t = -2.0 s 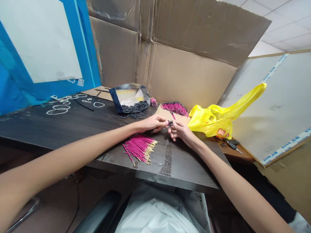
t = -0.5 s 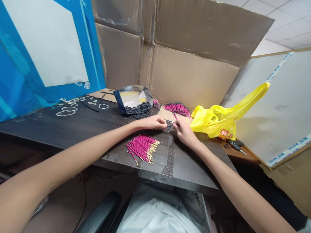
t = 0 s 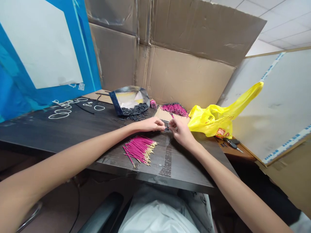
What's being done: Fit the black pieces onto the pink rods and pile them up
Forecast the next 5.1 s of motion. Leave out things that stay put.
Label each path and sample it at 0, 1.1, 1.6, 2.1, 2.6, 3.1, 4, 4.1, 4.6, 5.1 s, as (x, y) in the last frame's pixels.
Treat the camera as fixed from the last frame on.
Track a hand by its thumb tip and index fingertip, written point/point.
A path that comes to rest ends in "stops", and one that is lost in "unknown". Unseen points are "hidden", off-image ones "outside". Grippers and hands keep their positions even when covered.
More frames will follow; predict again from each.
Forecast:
bunch of pink rods with black tips: (166, 126) (167, 126) (167, 125) (167, 125) (163, 119) (163, 121) (165, 124) stops
left hand: (165, 130)/(161, 133) (167, 129)/(161, 132) (167, 127)/(161, 131) (167, 129)/(160, 131) (164, 120)/(159, 125) (164, 122)/(159, 126) (166, 126)/(159, 129) stops
right hand: (170, 128)/(169, 126) (171, 125)/(170, 126) (172, 125)/(172, 127) (171, 126)/(170, 127) (168, 127)/(166, 128) (162, 133)/(162, 135) (173, 125)/(172, 127) stops

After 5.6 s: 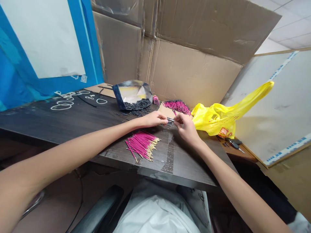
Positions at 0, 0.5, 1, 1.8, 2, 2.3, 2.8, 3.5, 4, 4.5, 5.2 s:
bunch of pink rods with black tips: (169, 120) (169, 120) (169, 121) (169, 122) (169, 123) (169, 123) (169, 123) (170, 121) (170, 122) (172, 121) (175, 118)
left hand: (169, 123)/(163, 127) (169, 122)/(162, 125) (170, 123)/(164, 126) (169, 125)/(164, 129) (168, 127)/(164, 130) (168, 127)/(164, 130) (167, 127)/(163, 130) (171, 121)/(166, 125) (172, 124)/(168, 129) (173, 122)/(166, 126) (175, 121)/(169, 127)
right hand: (176, 123)/(175, 122) (176, 124)/(174, 123) (175, 123)/(175, 122) (172, 125)/(174, 123) (172, 127)/(173, 125) (173, 127)/(174, 130) (172, 126)/(174, 130) (174, 123)/(174, 120) (170, 123)/(172, 122) (174, 120)/(178, 122) (173, 120)/(173, 122)

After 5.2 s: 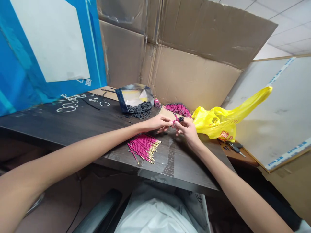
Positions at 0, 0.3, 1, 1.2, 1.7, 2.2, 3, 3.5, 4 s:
bunch of pink rods with black tips: (176, 120) (176, 122) (176, 120) (176, 121) (178, 123) (181, 114) (178, 115) hidden hidden
left hand: (176, 124)/(170, 130) (176, 126)/(171, 132) (176, 126)/(173, 132) (177, 127)/(172, 134) (174, 122)/(171, 129) (169, 124)/(168, 127) (167, 124)/(163, 128) (162, 123)/(164, 124) (162, 128)/(165, 129)
right hand: (174, 123)/(174, 124) (174, 124)/(174, 125) (174, 124)/(174, 126) (175, 122)/(177, 127) (178, 121)/(180, 124) (182, 117)/(182, 118) (179, 116)/(180, 119) (175, 118)/(174, 119) (171, 125)/(170, 127)

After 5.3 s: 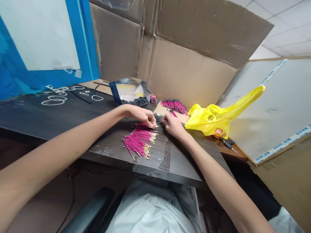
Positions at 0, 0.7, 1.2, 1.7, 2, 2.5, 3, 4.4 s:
bunch of pink rods with gold tips: (145, 126) (147, 121) (148, 121) (149, 121) (148, 121) (150, 122) (152, 121) (157, 119)
left hand: (153, 130)/(150, 130) (158, 122)/(153, 123) (159, 123)/(156, 125) (158, 123)/(156, 124) (158, 123)/(156, 124) (160, 122)/(158, 124) (159, 121)/(157, 124) (161, 116)/(158, 120)
right hand: (165, 121)/(163, 122) (163, 119)/(160, 118) (163, 121)/(161, 121) (163, 121)/(160, 122) (161, 121)/(160, 122) (164, 119)/(163, 122) (163, 122)/(162, 121) (167, 116)/(166, 117)

